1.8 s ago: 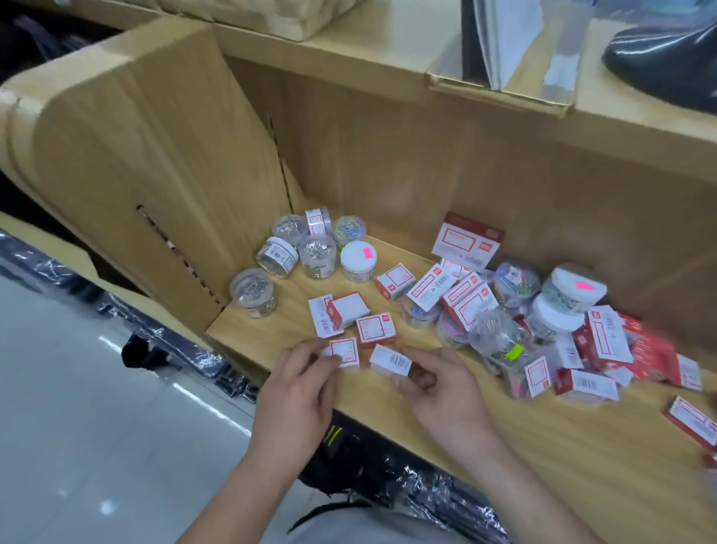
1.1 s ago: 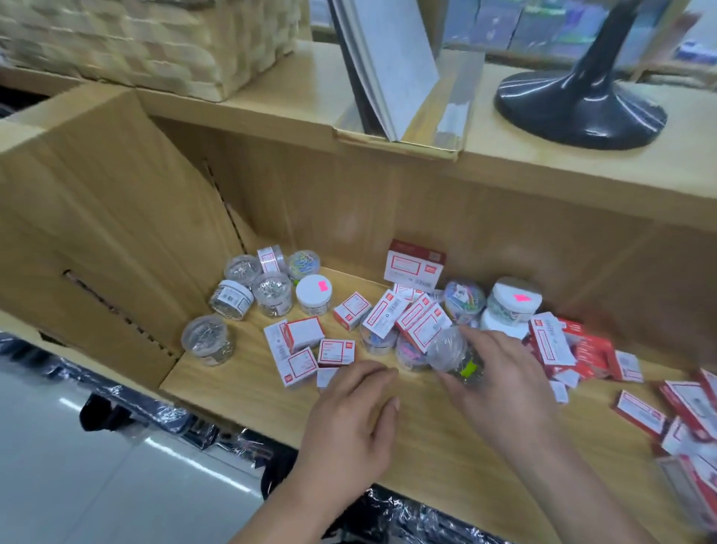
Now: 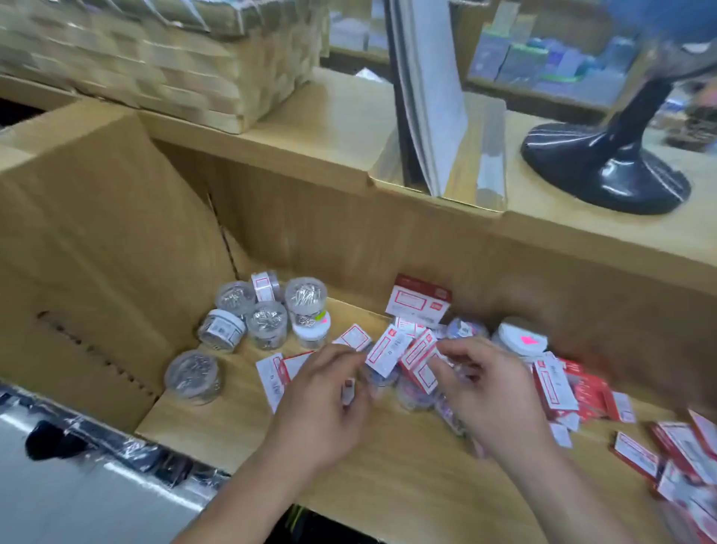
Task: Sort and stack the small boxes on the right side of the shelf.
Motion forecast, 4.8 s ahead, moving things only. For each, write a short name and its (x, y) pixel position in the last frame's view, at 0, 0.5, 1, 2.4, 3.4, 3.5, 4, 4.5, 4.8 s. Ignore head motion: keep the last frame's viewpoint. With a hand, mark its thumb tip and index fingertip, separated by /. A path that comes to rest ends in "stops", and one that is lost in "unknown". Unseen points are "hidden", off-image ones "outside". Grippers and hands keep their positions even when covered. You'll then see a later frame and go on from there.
bunch of flat red and white staple boxes: (406, 354) (436, 353) (472, 393) (515, 425) outside outside outside stops
flat red and white staple box: (555, 385) (555, 385) (553, 381) (572, 482) outside outside outside stops
small box with red side: (552, 466) (552, 466) (552, 466) (552, 466) (552, 466) (552, 466) (549, 480) (546, 496) (522, 504)
left hand: (366, 389)/(372, 356) (429, 375)/(415, 336) (473, 409)/(468, 385) (525, 447)/(522, 416) outside outside (633, 525)/(619, 492) (554, 530)/(558, 501) (523, 529)/(526, 487)
right hand: (431, 367)/(433, 356) (494, 410)/(495, 394) (561, 410)/(582, 397) (567, 497)/(577, 481) outside outside outside (617, 501)/(608, 466) (543, 450)/(546, 407)

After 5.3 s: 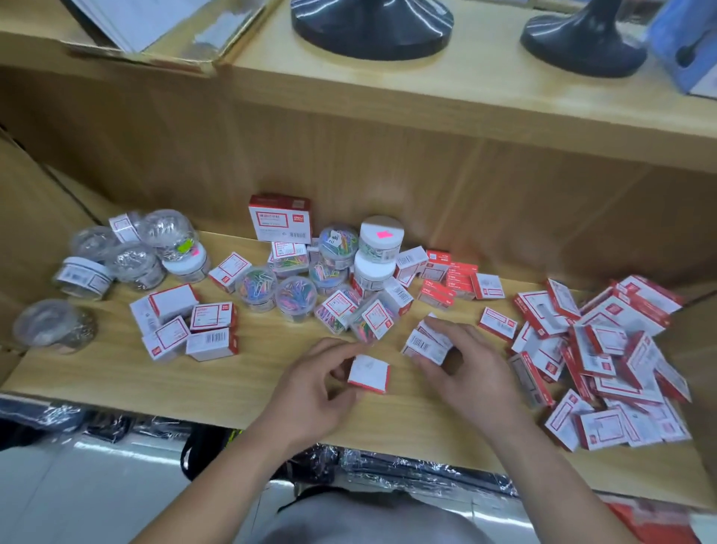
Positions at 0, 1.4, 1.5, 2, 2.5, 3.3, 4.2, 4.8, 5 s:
small box with red side: (369, 374) (204, 363) (193, 349) (178, 333) stops
pair of small barcode boxes: (428, 343) (249, 350) (238, 344) (224, 334) stops
large red and white box: (280, 220) (280, 220) (280, 220) (280, 220) (280, 220) (322, 268) (411, 321) (524, 286) (523, 296)
bunch of red staple boxes: (462, 282) (462, 282) (462, 282) (462, 282) (462, 282) (452, 283) (460, 282) (583, 290) (580, 296)
round tub of pink and blue clips: (296, 296) (296, 296) (296, 296) (290, 296) (265, 324) hidden (270, 320) stops
round tub of green and mixed clips: (257, 287) (257, 287) (257, 287) (257, 287) (242, 288) hidden (234, 293) stops
left hand: (362, 392)/(371, 345) (200, 387)/(187, 365) (184, 369)/(166, 355) (177, 348)/(164, 347) (231, 304)/(235, 296) (315, 279)/(305, 261) (419, 331)/(411, 310) (529, 273)/(519, 270) (538, 285)/(515, 285)
right hand: (415, 362)/(426, 323) (241, 374)/(250, 329) (230, 366)/(241, 318) (262, 322)/(272, 297) (246, 353)/(260, 312) (448, 293)/(455, 276) (449, 305)/(472, 268) (590, 293)/(608, 266) (595, 295)/(600, 280)

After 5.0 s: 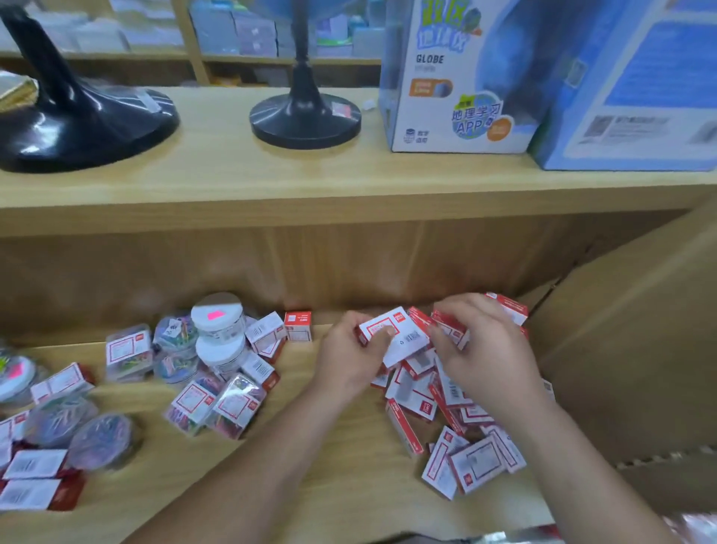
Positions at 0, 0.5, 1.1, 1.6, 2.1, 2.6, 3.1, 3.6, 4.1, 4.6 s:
small red and white labelled box: (298, 325) (298, 325) (299, 347) (76, 539) outside outside stops
clear square case of clips: (236, 405) (236, 405) (236, 405) (236, 405) (235, 406) (253, 436) (218, 418) (182, 432) stops
clear square case of colored clips: (193, 405) (193, 405) (193, 405) (193, 405) (193, 405) (207, 402) (131, 491) (92, 499) (78, 503) (78, 503)
plain white-lidded jar: (222, 351) (222, 351) (222, 351) (222, 351) (222, 351) (222, 351) (222, 351) (222, 351) (223, 350) (188, 377)
left hand: (391, 326)/(375, 328) (299, 371)/(305, 359) (181, 436)/(182, 427) outside/(63, 525) outside (197, 442)/(194, 416) outside/(124, 500) (57, 541)/(72, 498) (217, 361)/(203, 347) (190, 399)/(152, 392)
right hand: (433, 328)/(437, 311) (334, 350)/(340, 331) (286, 354)/(297, 340) (133, 493)/(129, 505) (201, 434)/(208, 404) (220, 483)/(230, 443) (178, 450)/(196, 417) (185, 425)/(175, 410) (212, 333)/(228, 316) (192, 346)/(204, 323)

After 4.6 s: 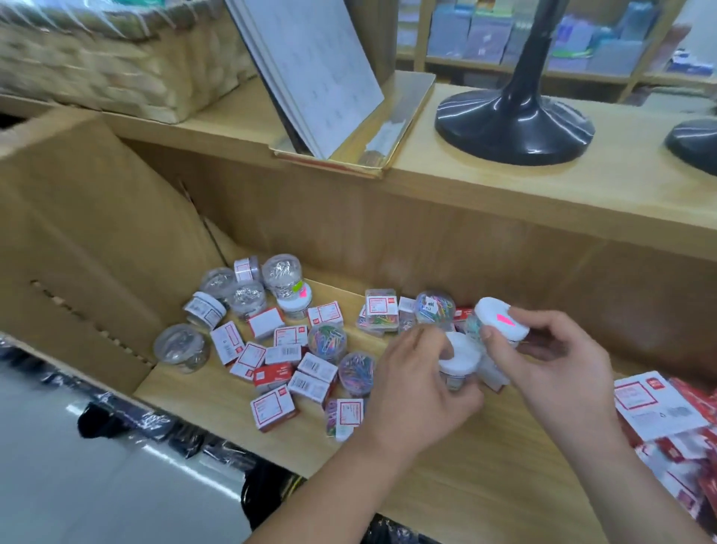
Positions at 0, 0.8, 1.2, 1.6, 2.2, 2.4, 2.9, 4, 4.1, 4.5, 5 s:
white-lidded jar with pink sticker: (499, 322) (328, 287) stops
plain white-lidded jar: (458, 357) (224, 325) (225, 328) stops
round tub of colored clips: (434, 308) (434, 308) (434, 308) (434, 308) (443, 320) (420, 305) (320, 325) (252, 254) (288, 259) stops
round tub of pastel clips: (416, 336) (416, 336) (416, 336) (416, 336) (415, 334) (415, 333) (313, 351) (239, 278) (235, 276) (229, 281) (229, 281)
small white box with red frame: hidden hidden hidden hidden hidden hidden (408, 311) (356, 301) (369, 295) (347, 296) (353, 300)
left hand: (469, 380)/(443, 360) (230, 341)/(211, 331) (240, 328)/(237, 318) (406, 333)/(409, 295) (450, 343)/(436, 312) (434, 334)/(415, 300) (340, 348)/(311, 311) (250, 278)/(218, 227) (239, 283)/(215, 239) (305, 344)/(301, 324) (373, 370)/(374, 337)
right hand: (488, 334)/(508, 319) (311, 299)/(323, 288) (323, 297)/(330, 282) (452, 351)/(453, 340) (474, 354)/(480, 333) (476, 339)/(475, 327) (404, 341)/(409, 306) (334, 293)/(348, 288) (350, 287)/(363, 285) (337, 282)/(354, 294) (401, 362)/(378, 350)

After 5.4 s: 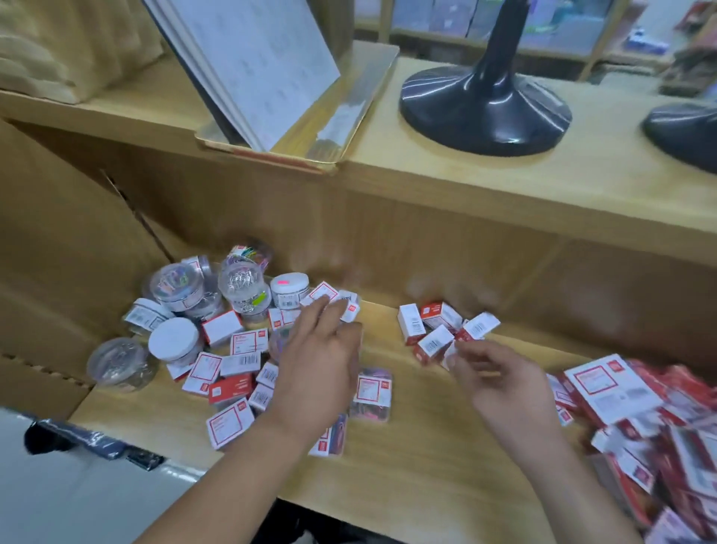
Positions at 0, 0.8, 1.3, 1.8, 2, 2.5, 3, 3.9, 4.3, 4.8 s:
pair of small barcode boxes: (264, 386) (264, 386) (264, 386) (234, 393) (261, 381) stops
small red and white labelled box: (231, 424) (231, 424) (231, 424) (231, 424) (226, 440) (231, 433) (279, 403) hidden hidden hidden
round tub of pink and blue clips: hidden hidden (329, 377) (317, 370) (317, 362) stops
small red and white carton: (479, 326) (426, 346) (390, 343) (390, 343) (382, 336) (309, 390) (365, 364) (410, 368) (407, 399) (395, 386)
left hand: (342, 351)/(352, 340) (375, 327)/(369, 318) (359, 431)/(351, 378) (333, 402)/(321, 362) (243, 444)/(223, 410) (240, 449)/(216, 414) (281, 425)/(264, 400) (337, 427)/(338, 399) (346, 430)/(348, 404) (358, 423)/(350, 382)
right hand: (451, 361)/(452, 352) (405, 371)/(421, 337) (395, 411)/(413, 357) (373, 368)/(395, 325) (372, 357)/(389, 336) (316, 404)/(311, 393) (370, 365)/(379, 366) (404, 364)/(412, 384) (405, 424)/(411, 397) (405, 409)/(419, 378)

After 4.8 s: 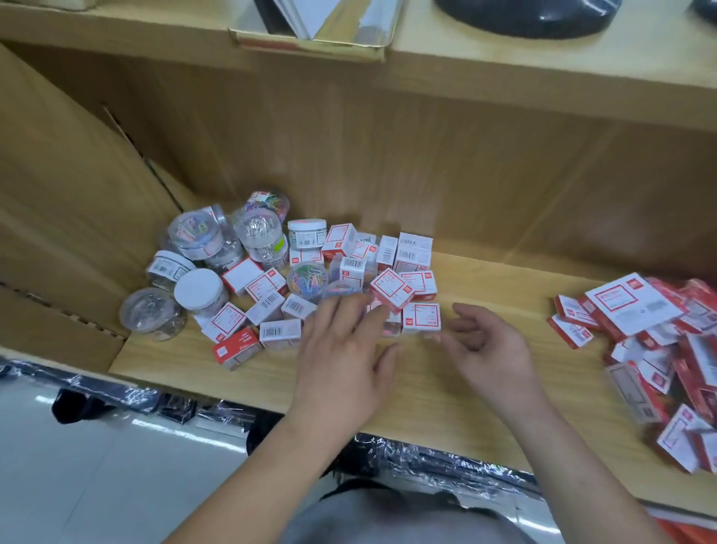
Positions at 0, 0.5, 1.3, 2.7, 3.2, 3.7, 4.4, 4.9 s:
large red and white box: (631, 304) (631, 304) (566, 281) (552, 285) stops
small white box with red frame: (339, 239) (339, 239) (339, 239) (339, 239) (339, 239) (339, 239) (342, 241) (415, 231)
small red and white carton: (421, 317) (421, 317) (421, 317) (421, 317) (423, 317) (385, 312) (426, 325) (426, 325)
left hand: (392, 349)/(381, 312) (693, 402)/(692, 352) (679, 360)/(666, 298) (593, 367)/(596, 324) (359, 338)/(337, 303) (352, 341)/(318, 301) (320, 336)/(290, 301) (340, 322)/(324, 294)
right hand: (434, 336)/(446, 307) outside outside (676, 378)/(711, 351) (426, 328)/(422, 298) (356, 321)/(360, 284) (331, 260)/(334, 246) (402, 238)/(418, 224)

